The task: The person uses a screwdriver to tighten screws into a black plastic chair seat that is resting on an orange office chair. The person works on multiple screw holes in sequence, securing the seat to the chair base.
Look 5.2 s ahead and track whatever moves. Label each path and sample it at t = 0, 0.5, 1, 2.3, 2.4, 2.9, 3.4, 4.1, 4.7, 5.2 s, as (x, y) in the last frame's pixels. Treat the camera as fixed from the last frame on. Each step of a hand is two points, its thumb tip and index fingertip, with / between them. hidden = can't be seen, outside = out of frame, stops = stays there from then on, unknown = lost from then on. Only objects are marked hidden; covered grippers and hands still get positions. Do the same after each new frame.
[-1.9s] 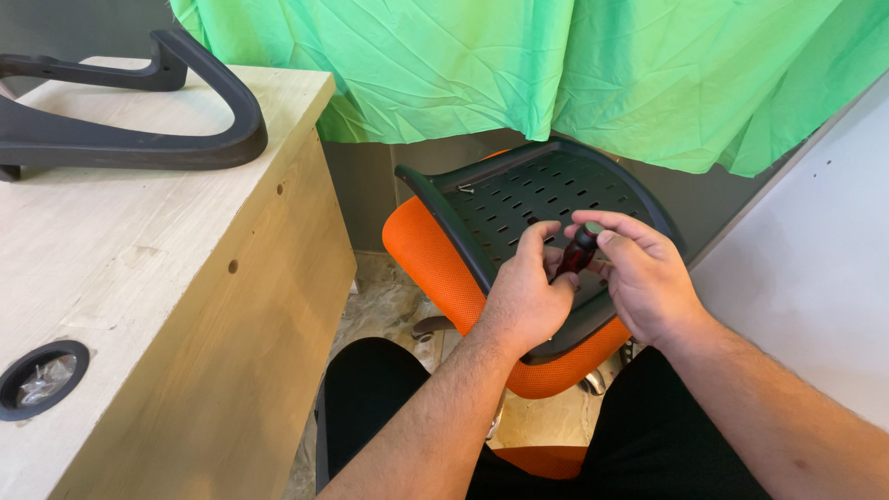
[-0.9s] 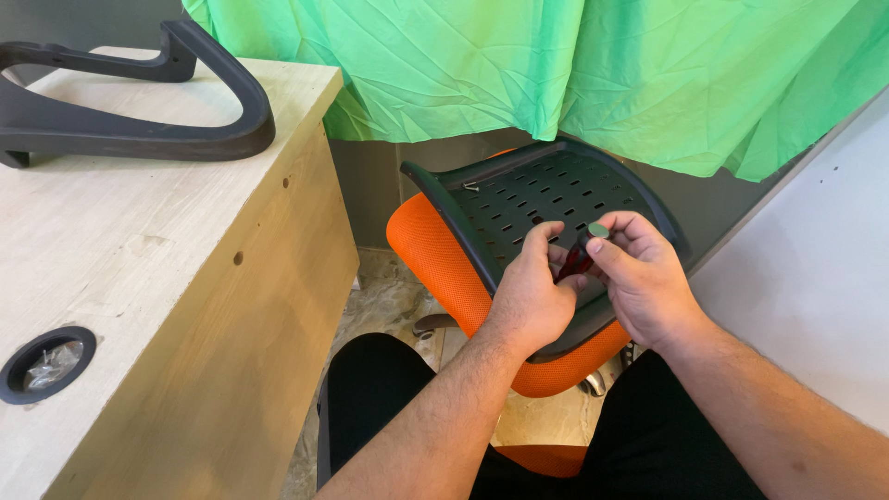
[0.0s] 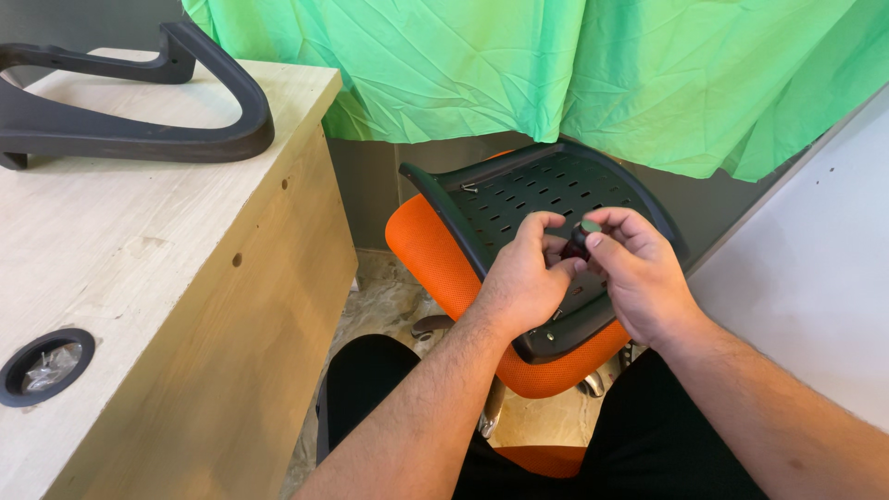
red and black screwdriver with green cap: (574, 251) (573, 255) (578, 252) (577, 259) (576, 257) (577, 269) (570, 271) (575, 279) stops
left hand: (584, 266)/(557, 221) (589, 273)/(555, 211) (585, 266)/(565, 215) (581, 284)/(569, 262) (579, 278)/(573, 256) (579, 290)/(567, 273) (575, 300)/(566, 277) (528, 335)/(524, 322) (583, 314)/(561, 283) (571, 304)/(561, 283)
right hand: (593, 234)/(589, 219) (587, 236)/(587, 224) (596, 240)/(581, 224) (584, 246)/(581, 231) (595, 249)/(576, 228) (578, 250)/(575, 235) (583, 256)/(566, 232) (571, 270)/(576, 251) (570, 264)/(596, 258) (575, 264)/(577, 250)

